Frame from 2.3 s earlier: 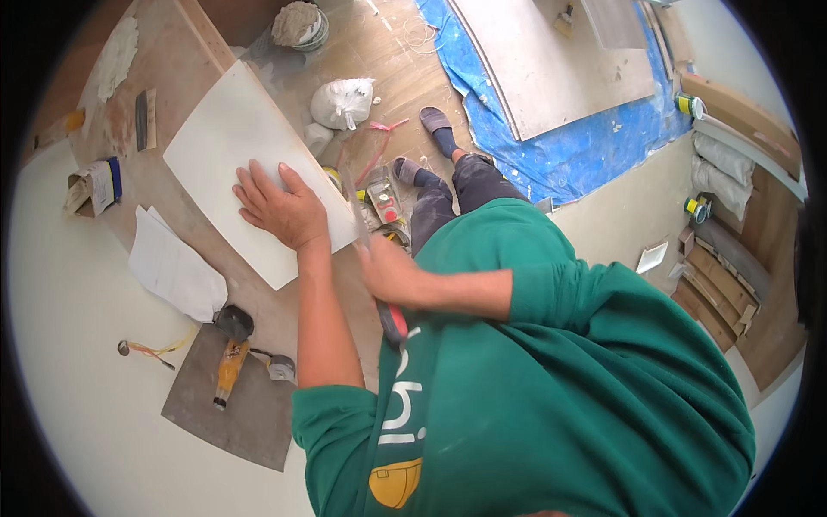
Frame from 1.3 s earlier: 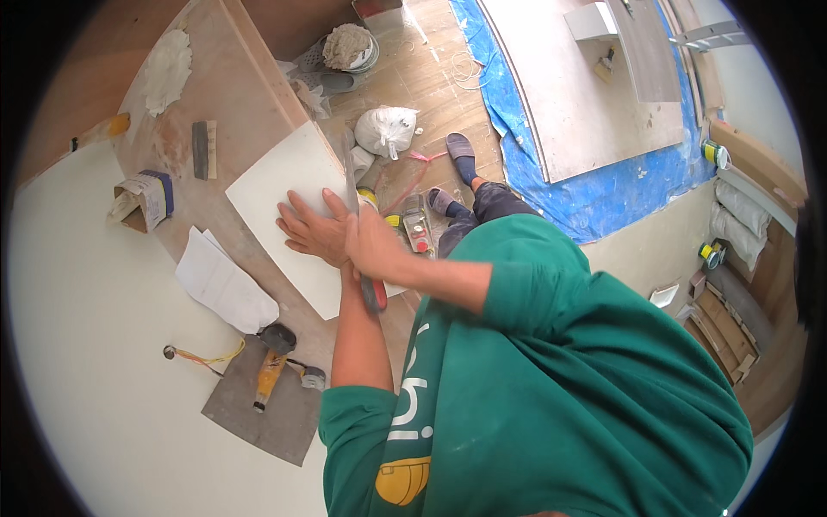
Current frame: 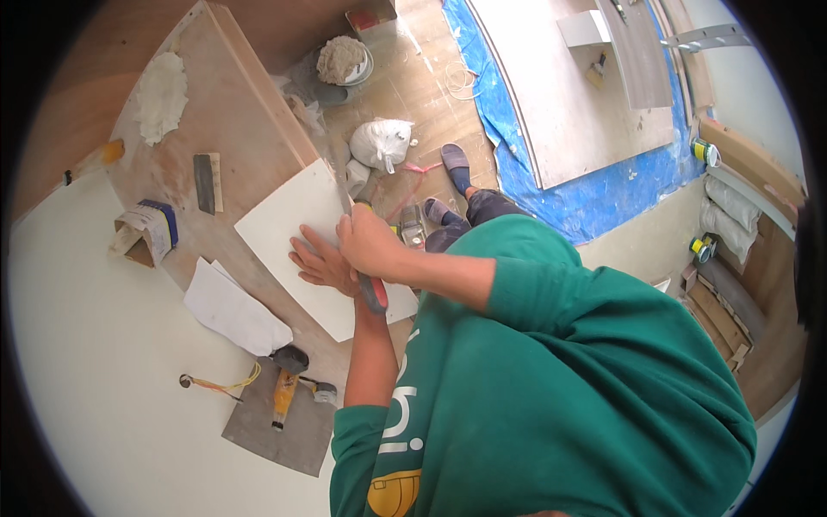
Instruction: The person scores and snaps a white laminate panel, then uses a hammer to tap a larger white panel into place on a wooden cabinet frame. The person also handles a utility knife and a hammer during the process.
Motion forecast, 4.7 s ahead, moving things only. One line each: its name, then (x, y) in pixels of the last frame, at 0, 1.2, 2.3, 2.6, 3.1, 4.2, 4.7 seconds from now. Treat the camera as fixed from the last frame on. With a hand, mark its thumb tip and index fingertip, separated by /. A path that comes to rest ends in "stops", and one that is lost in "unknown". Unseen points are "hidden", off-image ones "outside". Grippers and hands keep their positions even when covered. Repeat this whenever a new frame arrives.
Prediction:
metal file with red and black handle: (355, 235) (350, 226) (348, 216) (354, 228) (347, 233) (527, 176) (591, 213)
left hand: (348, 228)/(305, 229) (350, 228)/(303, 231) (357, 236)/(306, 236) (352, 230)/(306, 231) (353, 231)/(306, 231) (356, 223)/(314, 219) (410, 269)/(382, 258)
right hand: (336, 220)/(352, 225) (334, 216)/(346, 225) (333, 215)/(348, 219) (334, 216)/(350, 220) (330, 214)/(345, 218) (520, 174)/(523, 184) (583, 212)/(584, 215)

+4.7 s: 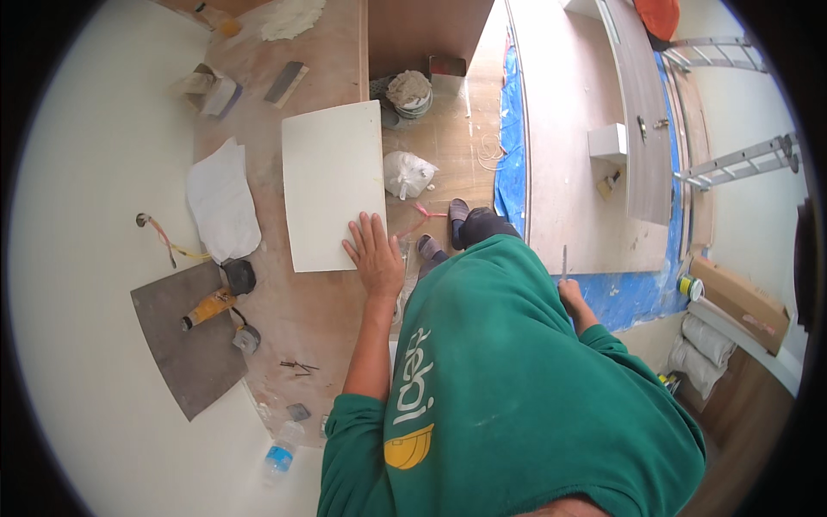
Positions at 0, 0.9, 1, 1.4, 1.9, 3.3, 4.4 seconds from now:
white laminate panel: (333, 187) (334, 191) (334, 191) (334, 191) (329, 209) (307, 198) (310, 213)
metal file with red and black handle: (566, 284) (572, 129) (564, 112) (515, 89) (526, 105) (394, 67) (379, 169)
left hand: (392, 241)/(373, 217) (385, 108)/(381, 105) (399, 113)/(395, 112) (375, 192)/(382, 188) (363, 223)/(362, 223) (371, 231)/(374, 228) (355, 251)/(343, 267)
right hand: (558, 280)/(559, 287) (563, 126)/(568, 136) (555, 112)/(560, 122) (510, 96)/(518, 100) (520, 111)/(528, 115) (408, 72)/(403, 78) (382, 160)/(398, 172)

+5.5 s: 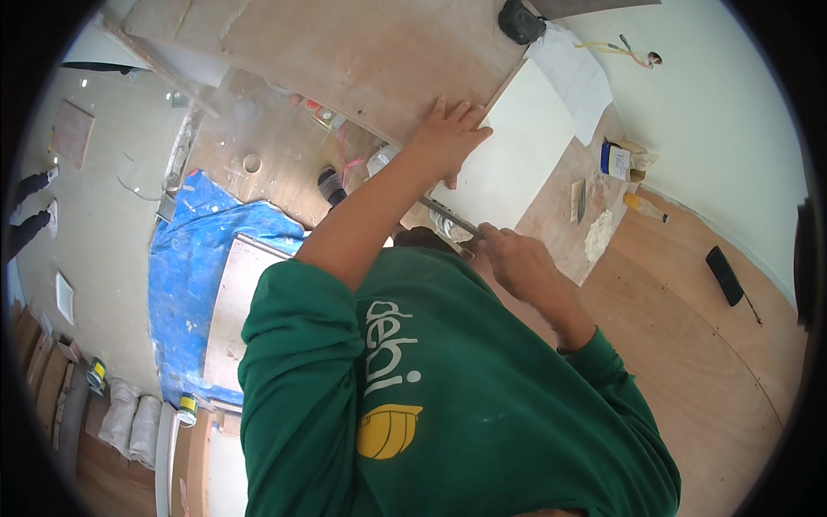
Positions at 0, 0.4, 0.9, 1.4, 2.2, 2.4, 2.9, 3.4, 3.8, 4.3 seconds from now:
metal file with red and black handle: (478, 234) (474, 233) (492, 235) (492, 225) (498, 228) (504, 233) (512, 240) (510, 263) (514, 234) (510, 238)
left hand: (445, 180)/(487, 128) (448, 182)/(488, 129) (457, 185)/(488, 127) (466, 186)/(488, 123) (464, 182)/(487, 120) (464, 183)/(486, 120) (463, 182)/(483, 118) (463, 172)/(483, 114) (473, 193)/(500, 142) (475, 193)/(500, 141)
right hand: (488, 246)/(490, 235) (482, 244)/(489, 241) (499, 248)/(508, 243) (489, 231)/(501, 229) (496, 234)/(506, 232) (500, 240)/(512, 236) (516, 249)/(524, 244) (508, 267)/(517, 263) (515, 245)/(524, 242) (512, 246)/(520, 241)

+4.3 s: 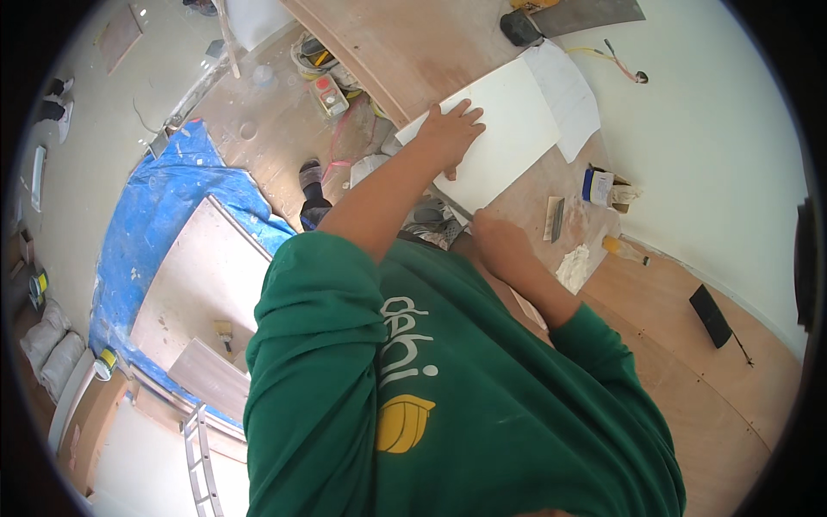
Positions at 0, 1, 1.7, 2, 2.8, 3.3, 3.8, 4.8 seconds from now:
white laminate panel: (486, 133) (480, 132) (483, 134) (486, 131) (484, 135) (489, 148) (486, 157) (486, 158)
metal file with red and black handle: (473, 220) (480, 236) (474, 247) (479, 278) (432, 242) (453, 240) (450, 255) (406, 172)
left hand: (445, 172)/(481, 126) (439, 173)/(477, 126) (440, 175)/(479, 127) (433, 171)/(471, 122) (428, 158)/(458, 139) (427, 157)/(451, 148) (468, 181)/(496, 176) (458, 184)/(498, 173)
right hand: (474, 228)/(483, 227) (482, 245)/(491, 246) (479, 261)/(485, 261) (483, 287)/(486, 289) (447, 231)/(443, 228) (463, 229)/(453, 227) (456, 246)/(448, 247) (421, 183)/(417, 193)

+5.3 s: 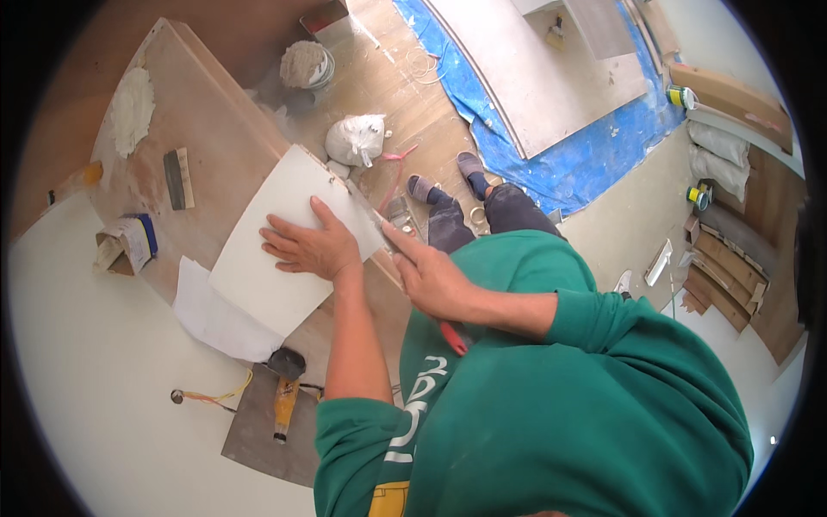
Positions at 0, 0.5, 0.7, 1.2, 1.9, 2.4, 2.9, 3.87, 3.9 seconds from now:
metal file with red and black handle: (407, 261) (412, 254) (417, 256) (415, 256) (421, 253) (408, 269) (416, 266) (357, 221) (359, 223)
right hand: (397, 246)/(387, 216) (408, 256)/(399, 223) (407, 247)/(398, 215) (408, 248)/(400, 220) (412, 262)/(404, 230) (405, 261)/(397, 227) (408, 266)/(402, 232) (347, 216)/(339, 178) (347, 216)/(338, 178)

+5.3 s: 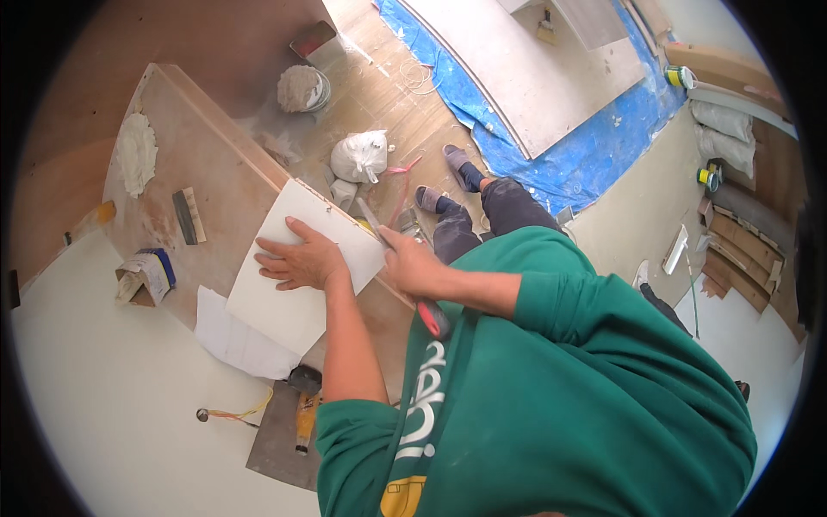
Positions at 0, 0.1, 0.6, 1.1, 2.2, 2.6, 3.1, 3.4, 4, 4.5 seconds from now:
metal file with red and black handle: (398, 258) (399, 269) (422, 278) (463, 221) (163, 175) (172, 163) (172, 163) (172, 163) hidden hidden
black and wood sanding block: (189, 216) (189, 216) (189, 216) (189, 216) (189, 216) (194, 219) (303, 147) (296, 175) (312, 169) (299, 157)
right hand: (387, 260)/(382, 234) (391, 263)/(384, 233) (413, 276)/(404, 249) (450, 198)/(446, 177) (187, 165)/(173, 169) (213, 233)/(187, 241) (284, 145)/(286, 145) (280, 181)/(291, 150) (305, 187)/(308, 144) (291, 176)/(297, 132)

